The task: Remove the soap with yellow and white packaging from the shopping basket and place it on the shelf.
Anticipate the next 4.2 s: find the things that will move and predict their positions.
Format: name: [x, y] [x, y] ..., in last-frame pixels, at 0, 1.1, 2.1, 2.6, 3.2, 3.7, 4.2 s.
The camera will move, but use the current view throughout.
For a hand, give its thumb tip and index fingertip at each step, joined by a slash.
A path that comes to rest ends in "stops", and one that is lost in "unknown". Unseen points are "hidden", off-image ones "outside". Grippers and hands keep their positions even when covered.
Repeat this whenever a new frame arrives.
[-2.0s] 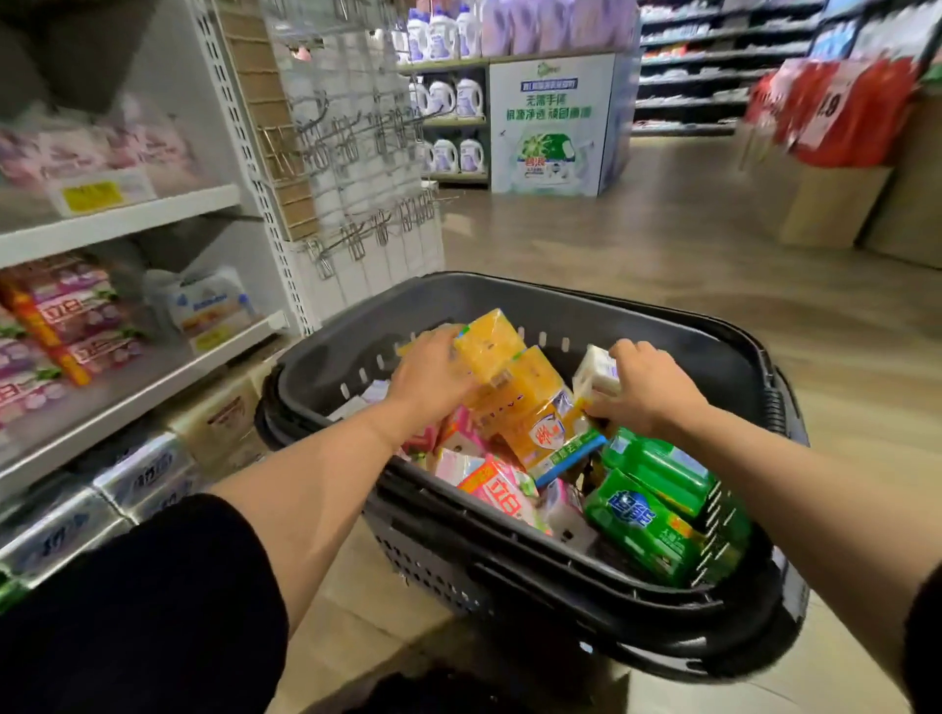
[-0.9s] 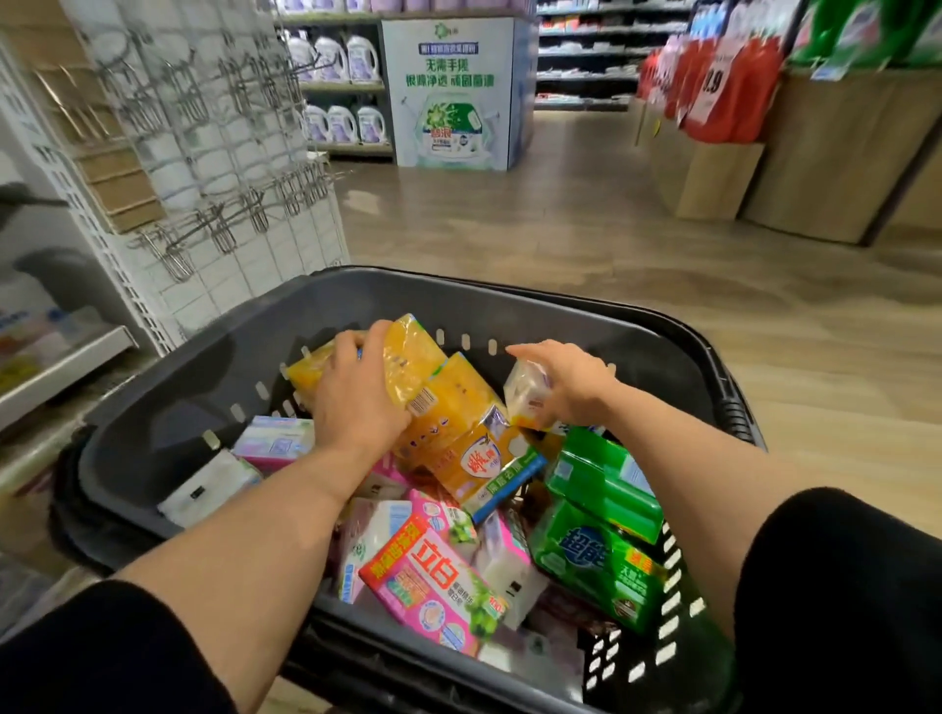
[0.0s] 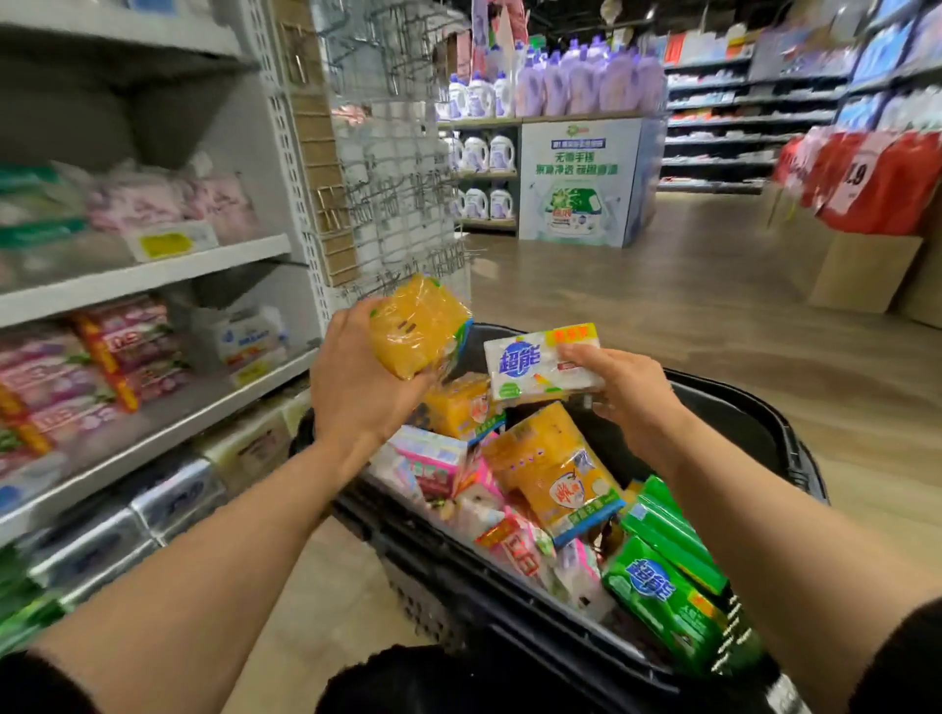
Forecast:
white and yellow soap pack: [542, 364] outside hidden outside outside stops

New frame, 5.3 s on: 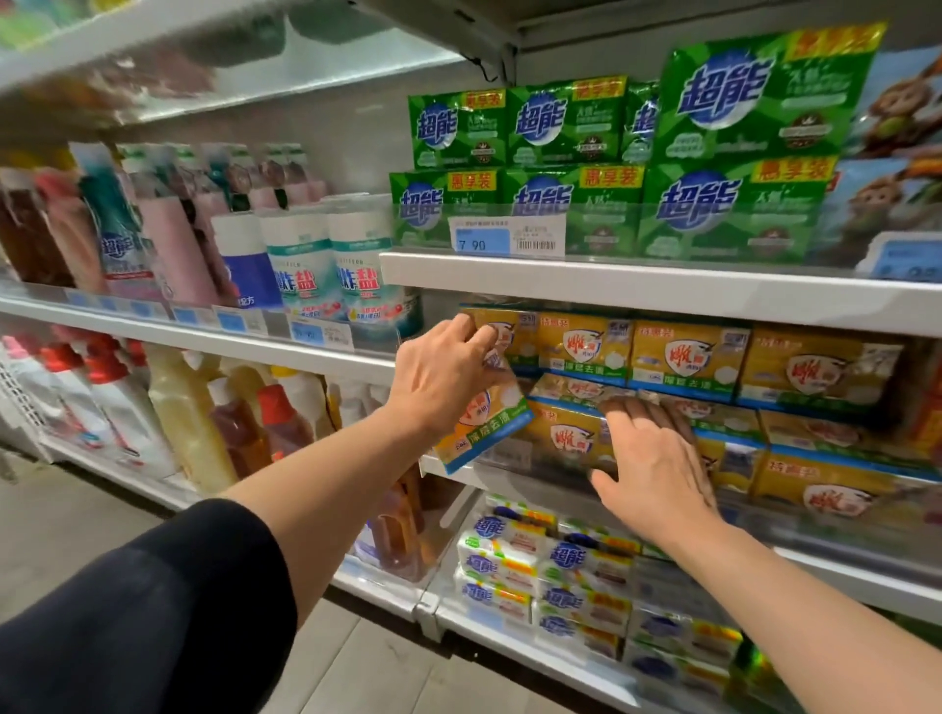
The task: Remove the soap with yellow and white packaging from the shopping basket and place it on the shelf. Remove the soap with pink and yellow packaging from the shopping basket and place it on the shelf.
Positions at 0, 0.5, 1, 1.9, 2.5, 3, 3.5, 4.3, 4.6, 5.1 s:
yellow soap pack: [483, 412] [478, 396] [461, 396] [476, 400] [487, 397] [485, 405] stops
left hand: [507, 370]/[481, 337] [456, 430]/[452, 343] [434, 466]/[458, 388] [481, 406]/[456, 365] [472, 406]/[503, 353] [478, 455]/[489, 392] outside unknown
right hand: [586, 459]/[600, 404] [577, 467]/[596, 413] [584, 472]/[597, 406] [605, 479]/[606, 416] [608, 488]/[609, 430] [640, 526]/[613, 427] outside unknown

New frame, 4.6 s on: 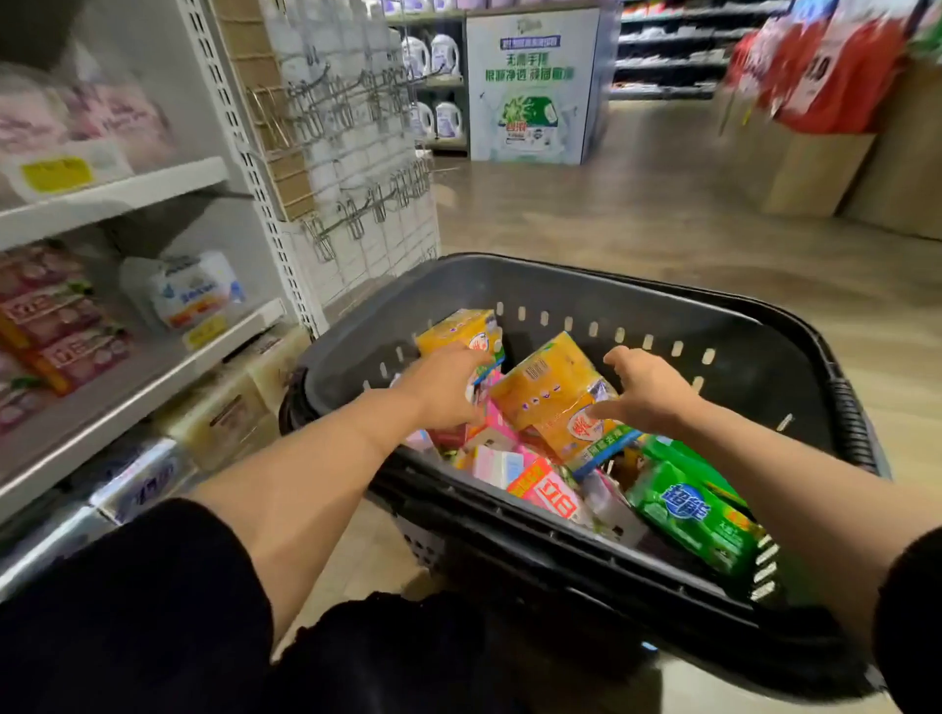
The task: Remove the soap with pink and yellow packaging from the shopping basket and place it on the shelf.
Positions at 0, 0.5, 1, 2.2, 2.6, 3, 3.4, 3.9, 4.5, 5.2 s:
pink soap pack: hidden [446, 413] [441, 331] outside outside outside outside outside outside outside
yellow soap pack: [542, 380] [538, 375] [508, 343] outside outside outside outside outside outside outside
left hand: [483, 418]/[486, 359] [432, 430]/[442, 395] [449, 336]/[429, 320] outside outside outside outside outside outside outside
right hand: [586, 413]/[606, 368] [536, 405]/[570, 359] [497, 359]/[548, 281] outside outside outside outside outside outside outside

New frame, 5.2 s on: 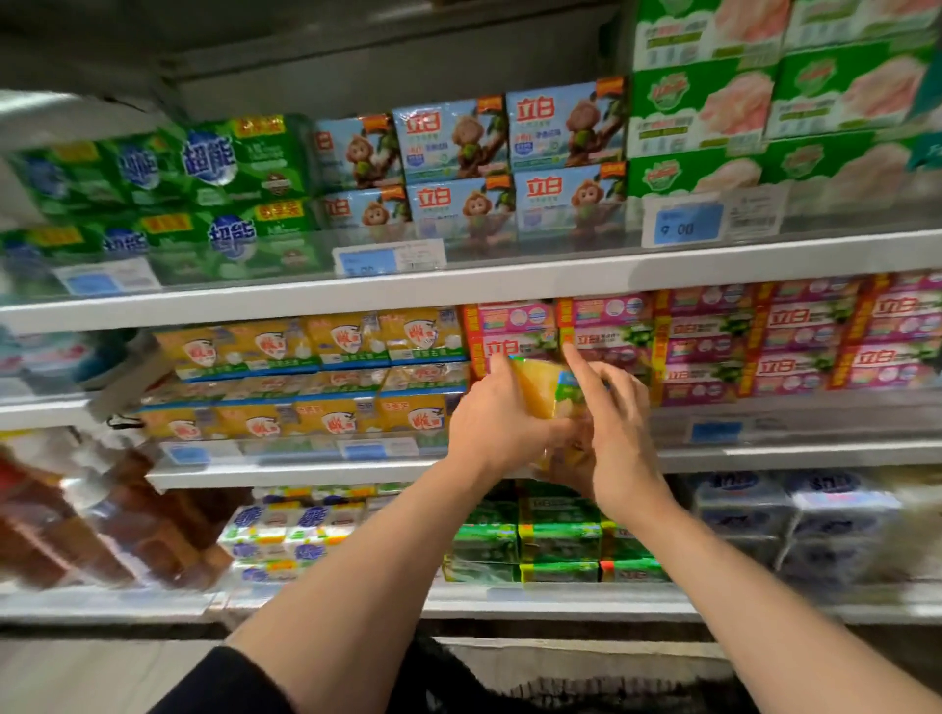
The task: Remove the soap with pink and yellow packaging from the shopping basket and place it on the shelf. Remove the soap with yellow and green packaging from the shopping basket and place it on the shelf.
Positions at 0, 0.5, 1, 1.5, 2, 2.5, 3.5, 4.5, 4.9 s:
yellow soap pack: [548, 405] [394, 370] [408, 358] [420, 354] [409, 352] hidden hidden hidden hidden
left hand: [581, 417]/[520, 374] [382, 397]/[352, 359] [390, 373]/[369, 330] [405, 385]/[399, 361] [439, 391]/[386, 363] outside unknown
right hand: [548, 451]/[575, 343] [524, 460]/[563, 369] [497, 456]/[523, 378] [479, 456]/[508, 422] [546, 448]/[581, 380] outside unknown

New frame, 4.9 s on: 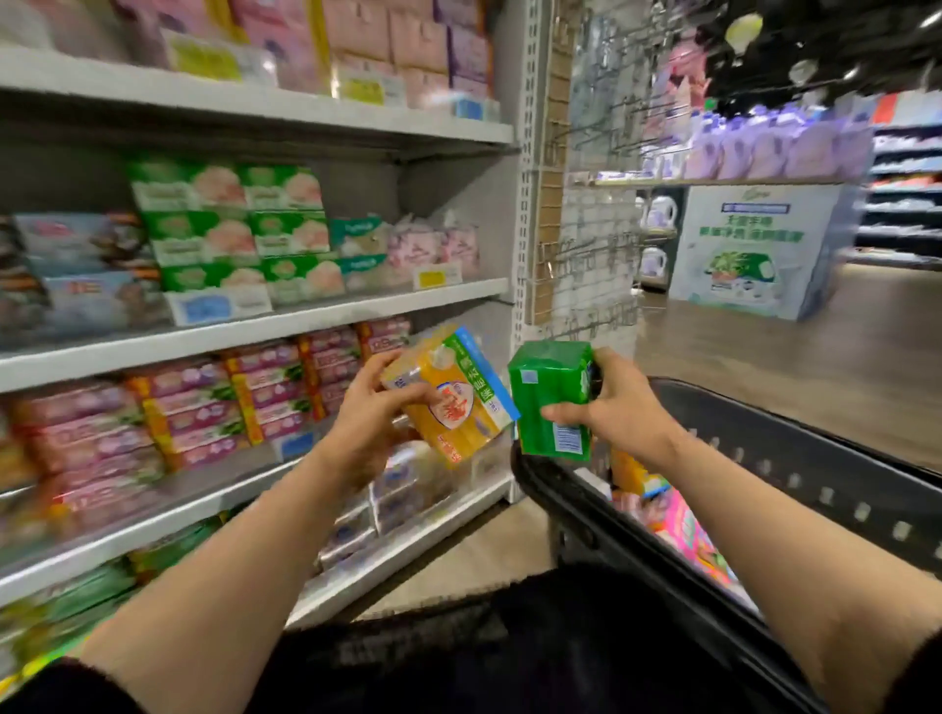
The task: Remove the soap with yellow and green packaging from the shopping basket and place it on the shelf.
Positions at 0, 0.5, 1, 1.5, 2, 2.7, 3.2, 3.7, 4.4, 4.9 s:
yellow soap pack: [450, 395] outside outside outside outside outside outside outside outside outside
green soap pack: [552, 397] [45, 496] outside outside outside outside outside outside outside outside
left hand: [444, 402]/[422, 359] outside outside outside outside outside outside outside outside outside
right hand: [538, 419]/[563, 371] [113, 499]/[161, 445] outside outside outside outside outside outside outside outside

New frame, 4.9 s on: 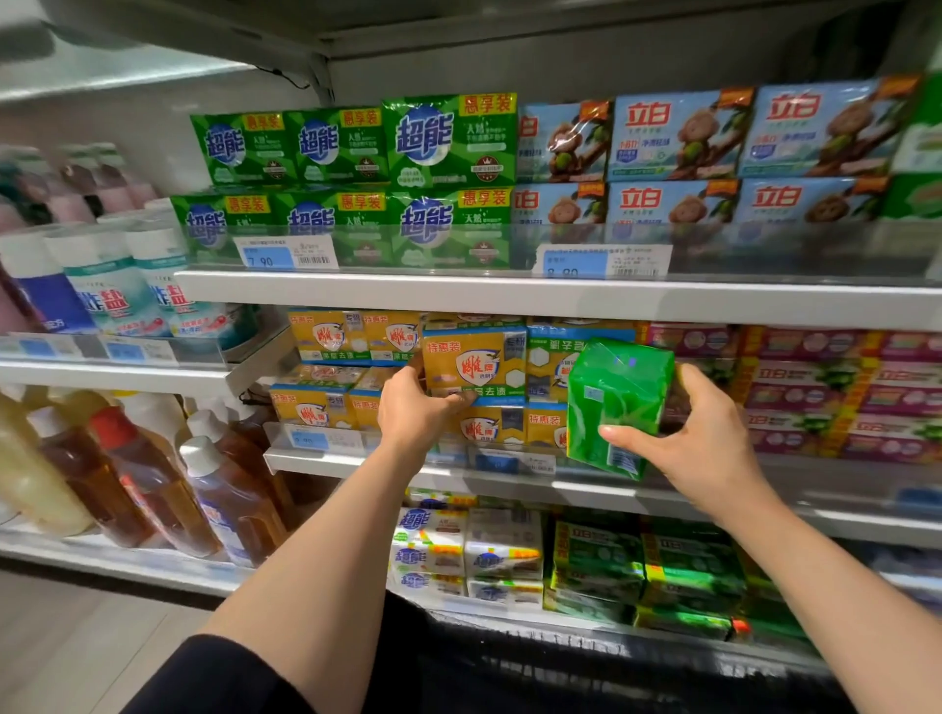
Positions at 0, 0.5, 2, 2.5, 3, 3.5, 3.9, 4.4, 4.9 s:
green soap pack: [618, 406] [623, 425] [891, 580] [449, 152] [234, 91] [232, 136] [257, 141] [256, 135] hidden
left hand: [475, 393]/[442, 375] [497, 401]/[448, 357] [743, 539]/[722, 456] [361, 322]/[322, 225] [310, 314]/[277, 209] [316, 316]/[277, 206] [312, 320]/[276, 209] [691, 409]/[635, 331] unknown
right hand: [598, 436]/[632, 386] [594, 452]/[625, 360] [813, 610]/[893, 522] [516, 236]/[529, 104] [351, 154]/[305, 44] [300, 171]/[306, 103] [332, 171]/[328, 91] [809, 346]/[839, 210] unknown

